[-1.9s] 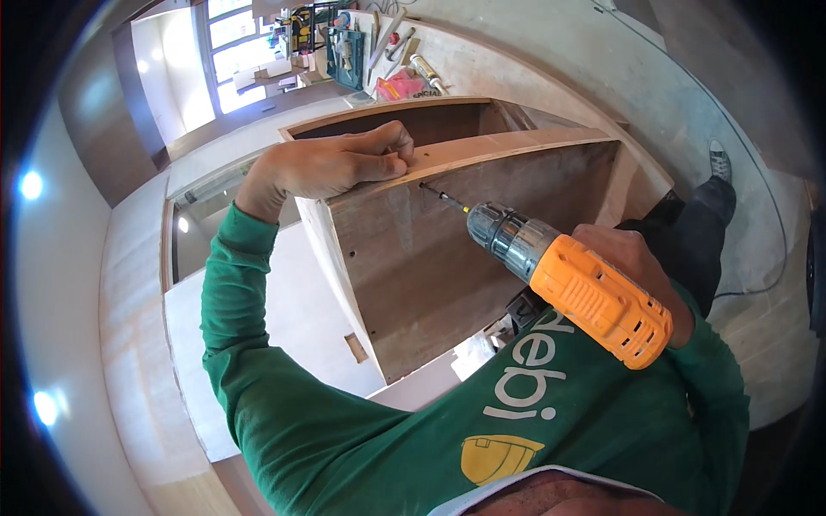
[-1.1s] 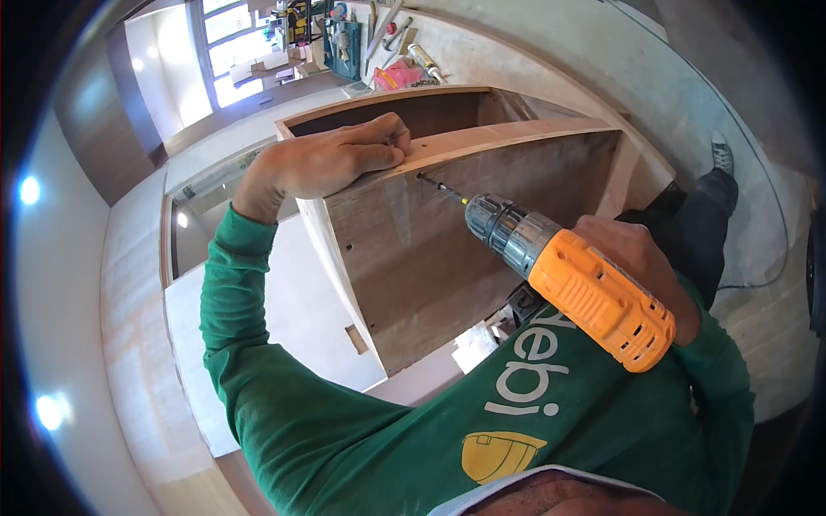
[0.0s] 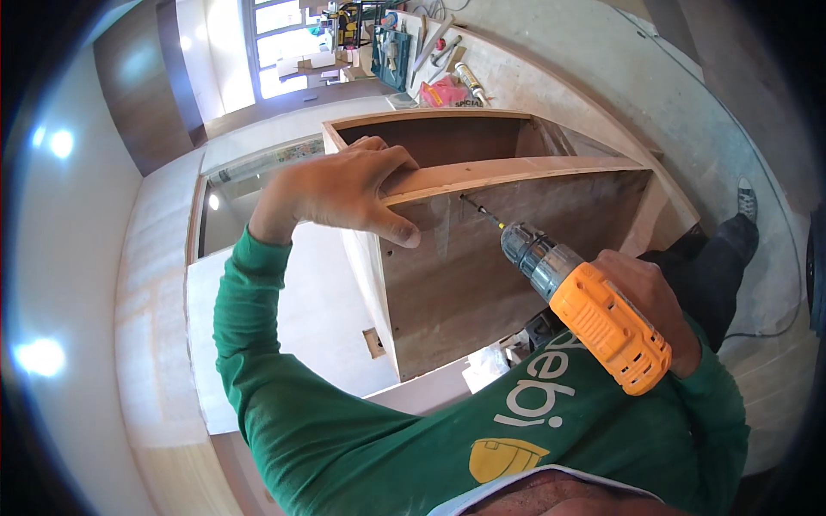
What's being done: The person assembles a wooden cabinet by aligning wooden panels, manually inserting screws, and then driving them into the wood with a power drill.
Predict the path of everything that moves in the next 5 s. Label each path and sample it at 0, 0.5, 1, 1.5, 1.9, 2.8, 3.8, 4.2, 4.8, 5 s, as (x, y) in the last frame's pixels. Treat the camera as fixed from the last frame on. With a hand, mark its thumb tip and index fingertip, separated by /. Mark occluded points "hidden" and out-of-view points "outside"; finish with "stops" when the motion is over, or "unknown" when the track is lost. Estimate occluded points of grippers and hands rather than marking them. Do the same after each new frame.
orange cordless drill: (594, 310) (594, 310) (598, 315) (623, 277) (570, 237) (548, 224) (567, 249) (574, 235) (599, 218) (611, 215)
plywood cabinet box: (480, 243) (474, 236) (475, 235) (462, 246) (445, 252) (433, 242) (437, 246) (439, 238) (449, 228) (451, 224)
left hand: (416, 246)/(403, 173) (417, 228)/(405, 172) (423, 227)/(404, 159) (424, 216)/(407, 155) (425, 215)/(411, 155) (427, 219)/(412, 161) (427, 222)/(411, 165) (425, 224)/(403, 175) (425, 228)/(401, 177) (420, 229)/(401, 173)
right hand: (578, 320)/(586, 288) (579, 313)/(590, 284) (582, 315)/(589, 286) (602, 274)/(613, 250) (569, 251)/(555, 206) (547, 250)/(521, 199) (565, 252)/(544, 209) (566, 252)/(547, 204) (588, 239)/(557, 181) (595, 234)/(575, 183)

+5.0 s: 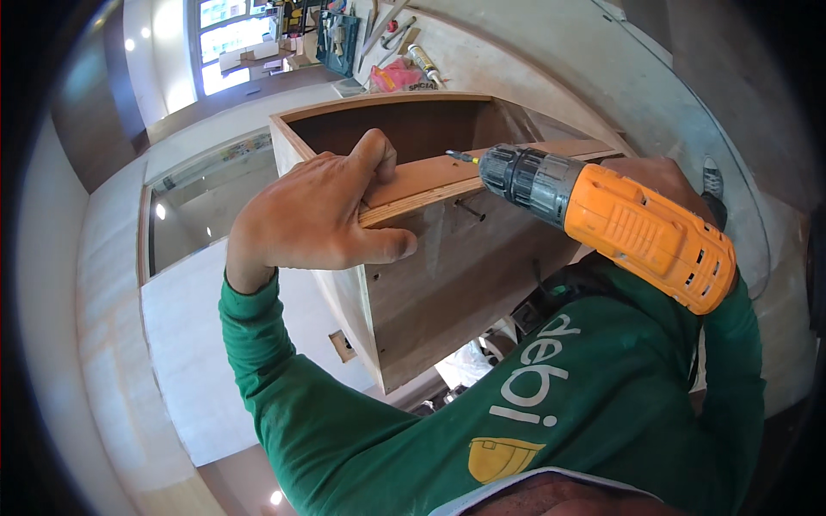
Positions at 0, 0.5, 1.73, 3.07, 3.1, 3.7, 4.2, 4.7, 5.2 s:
orange cordless drill: (617, 222) (604, 194) (447, 126) (438, 125) (437, 125) (434, 125) (438, 122) (525, 77) (640, 97)
plywood cabinet box: (436, 232) (434, 229) (432, 228) (426, 226) (425, 227) (427, 227) (429, 225) (455, 219) (496, 192)
left hand: (402, 241)/(374, 175) (399, 246)/(373, 180) (407, 248)/(376, 181) (408, 249)/(382, 174) (408, 249)/(383, 176) (408, 250)/(380, 178) (419, 241)/(391, 169) (411, 233)/(386, 174) (416, 245)/(385, 178)
right hand: (598, 240)/(581, 187) (592, 210)/(582, 171) (459, 192)/(430, 152) (461, 199)/(420, 154) (462, 200)/(420, 153) (460, 198)/(425, 158) (466, 195)/(420, 152) (534, 128)/(522, 105) (632, 123)/(630, 117)

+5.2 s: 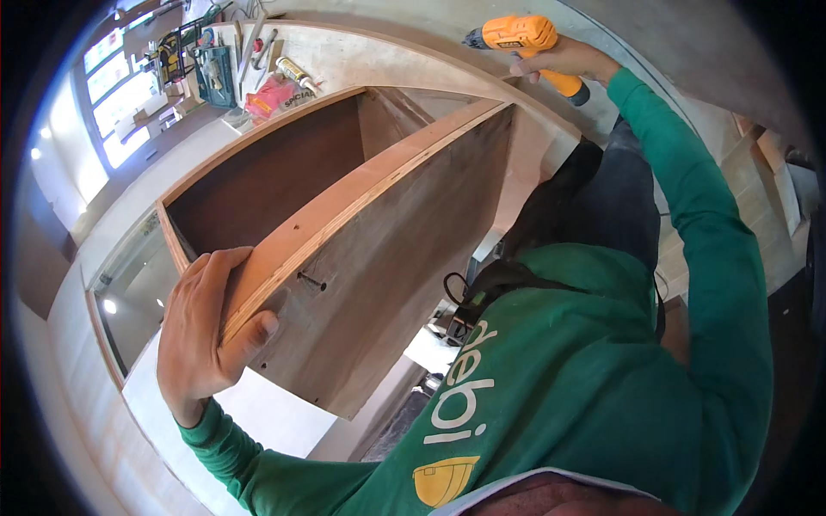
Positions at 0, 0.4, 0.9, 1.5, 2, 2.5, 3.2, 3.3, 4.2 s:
orange cordless drill: (519, 37) (462, 57) (464, 81) (463, 81) (462, 88) (467, 83) (541, 68) (567, 102) (362, 204)
plywood cabinet box: (348, 226) (345, 220) (348, 230) (351, 224) (351, 226) (347, 221) (301, 239) (308, 248) (345, 323)
left hand: (280, 322)/(240, 257) (287, 344)/(237, 273) (277, 353)/(228, 290) (277, 340)/(235, 284) (278, 346)/(236, 295) (277, 329)/(243, 268) (283, 329)/(247, 262) (281, 329)/(246, 255) (285, 295)/(263, 241)
right hand: (515, 68)/(513, 61) (466, 86)/(471, 83) (470, 104)/(474, 103) (473, 103)/(477, 102) (474, 112)/(479, 110) (477, 108)/(482, 104) (536, 93)/(531, 83) (554, 131)/(547, 117) (366, 252)/(341, 211)

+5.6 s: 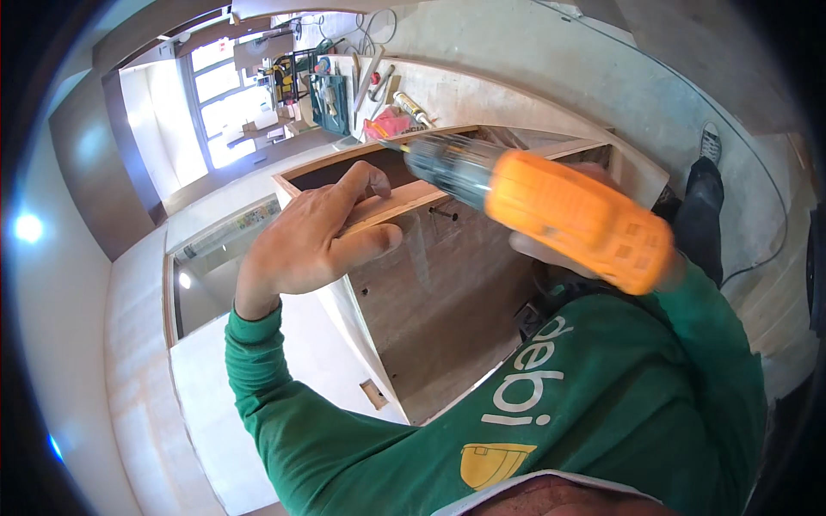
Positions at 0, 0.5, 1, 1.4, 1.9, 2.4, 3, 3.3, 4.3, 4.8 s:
orange cordless drill: (549, 209) (618, 267) (615, 260) (612, 274) (614, 285) (604, 294) (603, 278) (596, 280) (602, 243) (607, 221)
plywood cabinet box: (439, 264) (459, 265) (457, 261) (453, 262) (450, 253) (445, 254) (449, 267) (448, 272) (401, 280) (387, 293)
left hand: (395, 230)/(376, 195) (386, 231)/(363, 198) (386, 227)/(364, 194) (385, 225)/(364, 194) (391, 228)/(370, 195) (391, 231)/(370, 195) (389, 227)/(372, 195) (387, 220)/(366, 199) (397, 240)/(347, 213) (391, 238)/(320, 205)
right hand: (521, 255)/(508, 187) (607, 298)/(599, 265) (595, 296)/(579, 248) (594, 287)/(600, 256) (590, 293)/(605, 266) (585, 301)/(596, 267) (589, 280)/(582, 240) (587, 289)/(579, 248) (600, 263)/(588, 236) (610, 241)/(592, 217)

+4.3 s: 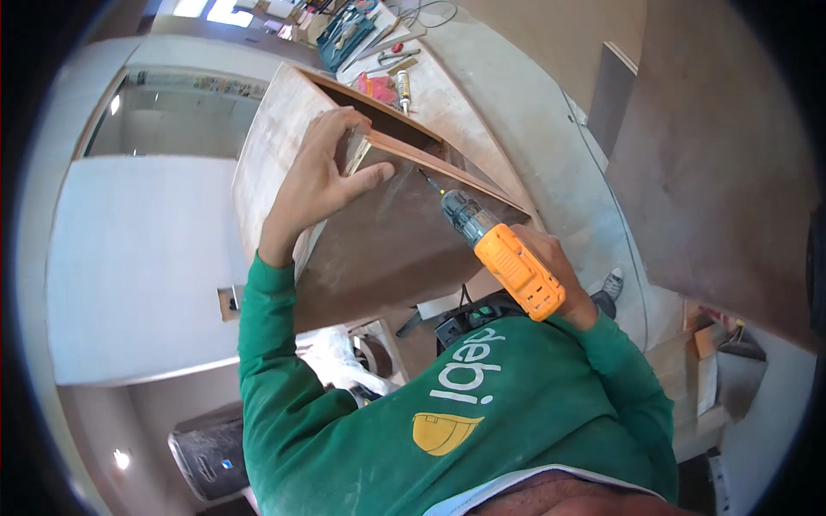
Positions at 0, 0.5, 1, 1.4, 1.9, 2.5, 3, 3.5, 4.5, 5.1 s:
orange cordless drill: (507, 258) (518, 247) (550, 258) (521, 123) (495, 91) (488, 76) (512, 75) (510, 105) (594, 59) (585, 72)
plywood cabinet box: (368, 200) (354, 201) (351, 196) (349, 190) (342, 198) (357, 215) (367, 224) (370, 232) (380, 228) (368, 233)
left hand: (388, 172)/(364, 131) (389, 168)/(347, 111) (383, 144)/(329, 151) (385, 138)/(350, 146) (394, 146)/(353, 149) (409, 159)/(349, 165) (409, 160)/(349, 168) (403, 164)/(344, 169) (522, 242)/(507, 225) (515, 245)/(505, 233)
right hand: (500, 269)/(501, 249) (513, 259)/(510, 240) (540, 268)/(537, 251) (504, 164)/(488, 150) (501, 131)/(482, 128) (512, 113)/(484, 111) (531, 106)/(507, 105) (531, 125)/(505, 127) (591, 77)/(574, 70) (582, 91)/(567, 84)

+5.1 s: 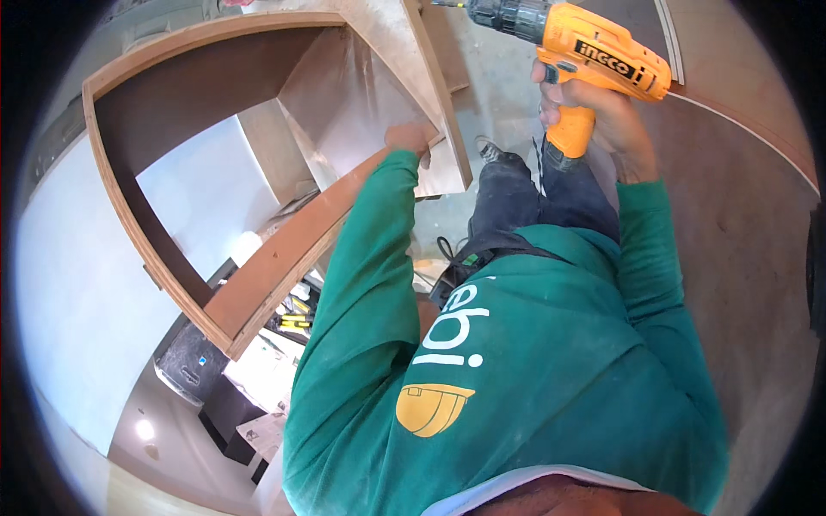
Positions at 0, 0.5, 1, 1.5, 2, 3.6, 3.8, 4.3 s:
orange cordless drill: (587, 54) outside (586, 12) outside hidden hidden hidden hidden
plywood cabinet box: (258, 161) (257, 163) (280, 168) (286, 193) (212, 198) stops
left hand: (423, 162)/(414, 143) (440, 137)/(434, 135) (456, 131)/(451, 134) (456, 139)/(448, 143) (386, 1)/(381, 10) outside outside outside
right hand: (560, 89)/(542, 54) outside (569, 46)/(557, 30) outside outside outside unknown

